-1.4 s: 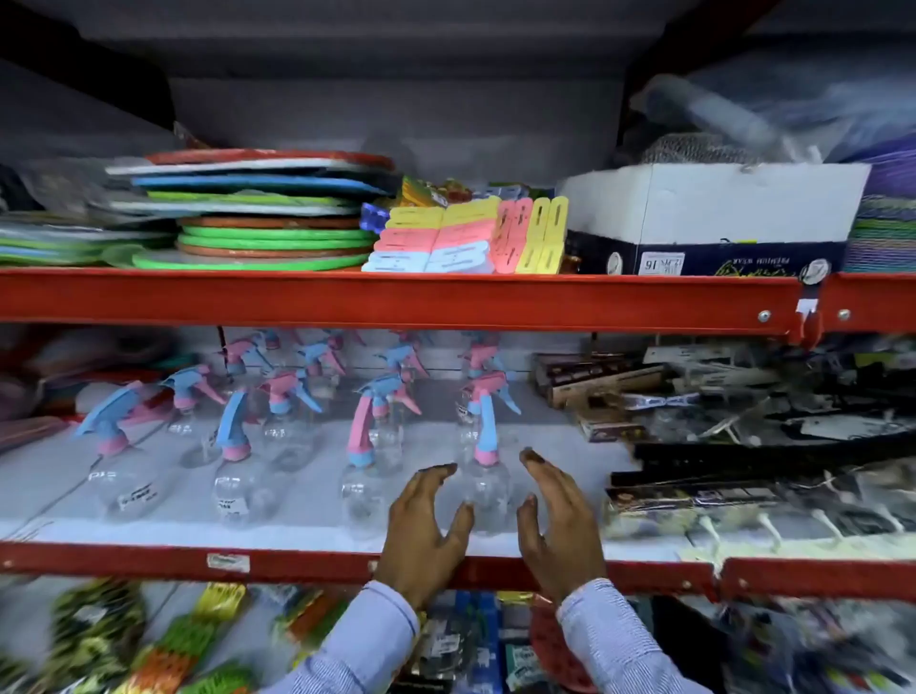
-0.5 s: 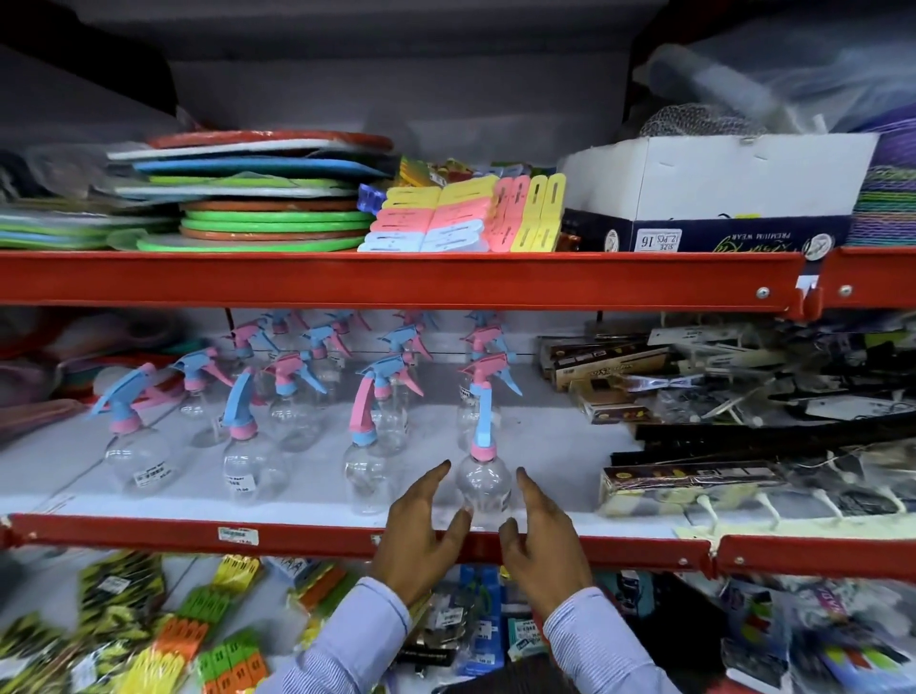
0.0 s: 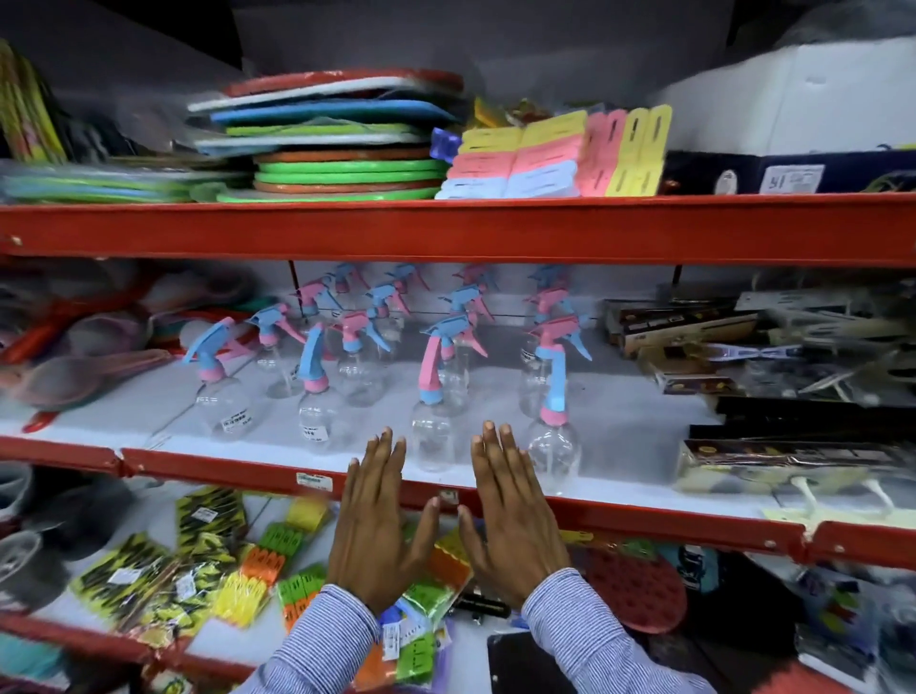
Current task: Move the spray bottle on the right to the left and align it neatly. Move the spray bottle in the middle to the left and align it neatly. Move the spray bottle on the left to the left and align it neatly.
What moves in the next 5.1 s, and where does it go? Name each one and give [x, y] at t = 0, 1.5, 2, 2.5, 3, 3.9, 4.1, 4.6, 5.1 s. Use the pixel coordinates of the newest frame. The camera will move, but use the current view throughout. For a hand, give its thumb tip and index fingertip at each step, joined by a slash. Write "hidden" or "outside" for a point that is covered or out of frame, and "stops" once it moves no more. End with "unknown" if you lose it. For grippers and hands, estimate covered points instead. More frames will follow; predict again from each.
clear spray bottle with blue head and pink trigger: [318, 392] [318, 392] [318, 392] [312, 393] [304, 405] stops
clear spray bottle with blue head and pink trigger: [218, 382] [218, 382] [218, 382] [218, 382] [218, 382] [218, 382] [216, 384] [203, 397] [208, 397]
left hand: [433, 500]/[403, 441] [350, 496]/[328, 435] [284, 465]/[262, 409] [295, 441]/[296, 392] [276, 455]/[282, 405] [178, 440]/[162, 390] [187, 428]/[185, 381] [170, 441]/[176, 389] [170, 437]/[174, 406]
right hand: [462, 500]/[480, 436] [402, 503]/[419, 440] [315, 457]/[342, 405] [332, 436]/[351, 397] [323, 452]/[343, 408] [217, 435]/[246, 391] [233, 423]/[256, 385] [218, 445]/[236, 404] [231, 441]/[239, 405]

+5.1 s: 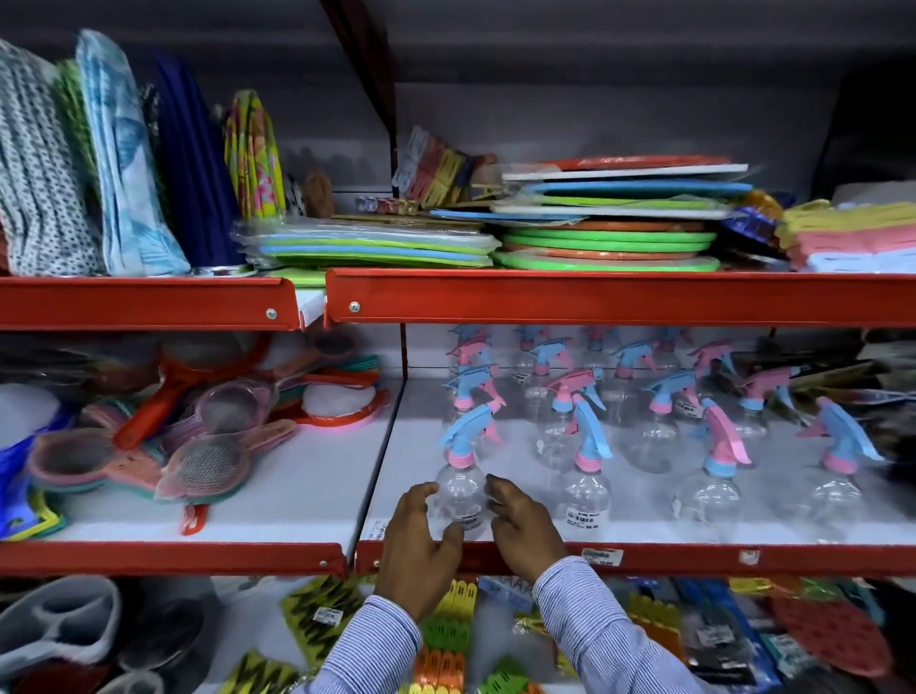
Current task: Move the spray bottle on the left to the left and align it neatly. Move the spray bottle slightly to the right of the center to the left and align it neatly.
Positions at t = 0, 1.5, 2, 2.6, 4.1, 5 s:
left hand: [454, 523]/[447, 486] [460, 512]/[456, 470] [479, 534]/[486, 496] [597, 526]/[578, 489] [585, 522]/[560, 475] [721, 541]/[702, 497]
right hand: [500, 520]/[484, 478] [501, 528]/[492, 486] [586, 546]/[566, 519] [619, 520]/[596, 474] [618, 533]/[607, 489] [770, 528]/[757, 487]

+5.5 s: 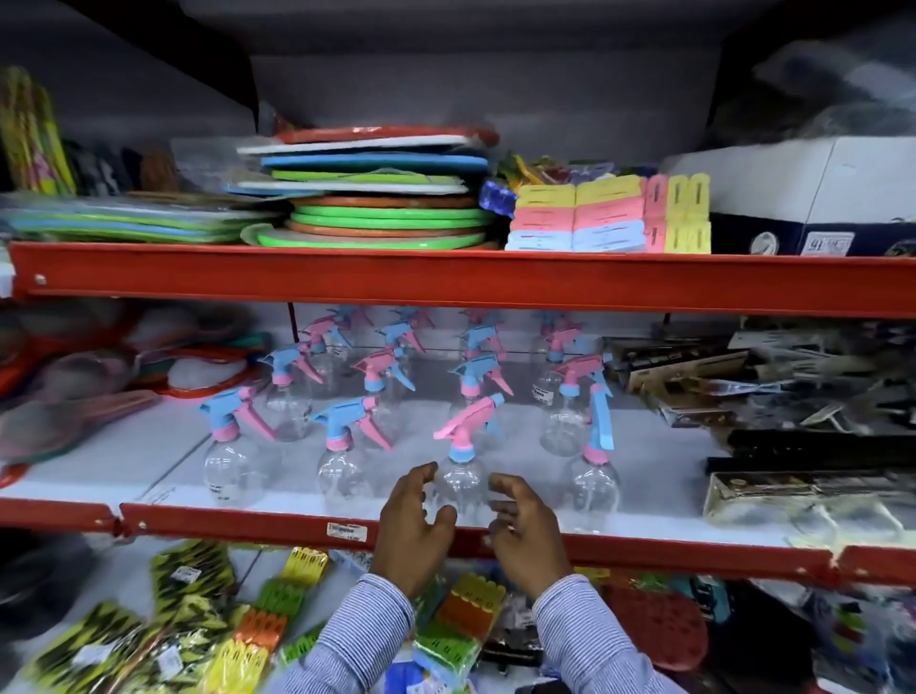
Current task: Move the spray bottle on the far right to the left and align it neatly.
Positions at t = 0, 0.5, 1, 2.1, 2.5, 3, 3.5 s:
left hand: [446, 507]/[438, 465] [443, 517]/[441, 475] [444, 512]/[445, 472] [579, 514]/[570, 484] [580, 509]/[550, 460] [580, 513]/[567, 469] [579, 518]/[560, 464]
right hand: [500, 523]/[486, 480] [496, 522]/[488, 477] [496, 522]/[489, 480] [622, 513]/[602, 463] [628, 525]/[621, 482] [626, 530]/[611, 487] [631, 532]/[623, 487]

